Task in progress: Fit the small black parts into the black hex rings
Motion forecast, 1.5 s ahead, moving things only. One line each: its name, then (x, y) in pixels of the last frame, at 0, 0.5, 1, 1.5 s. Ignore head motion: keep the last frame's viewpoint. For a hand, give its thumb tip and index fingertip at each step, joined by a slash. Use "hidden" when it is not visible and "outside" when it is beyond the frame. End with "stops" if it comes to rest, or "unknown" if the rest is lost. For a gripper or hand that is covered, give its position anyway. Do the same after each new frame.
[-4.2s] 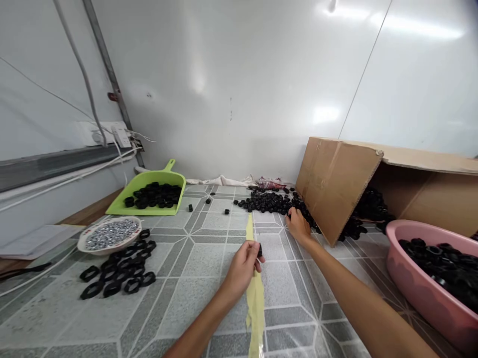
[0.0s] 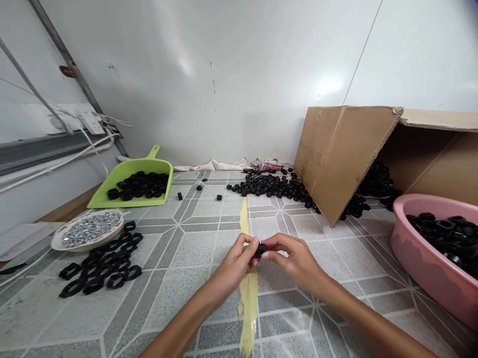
right hand: (264, 252)/(261, 251) (263, 253)/(263, 249) (267, 242)/(271, 261) (263, 255)/(264, 255)

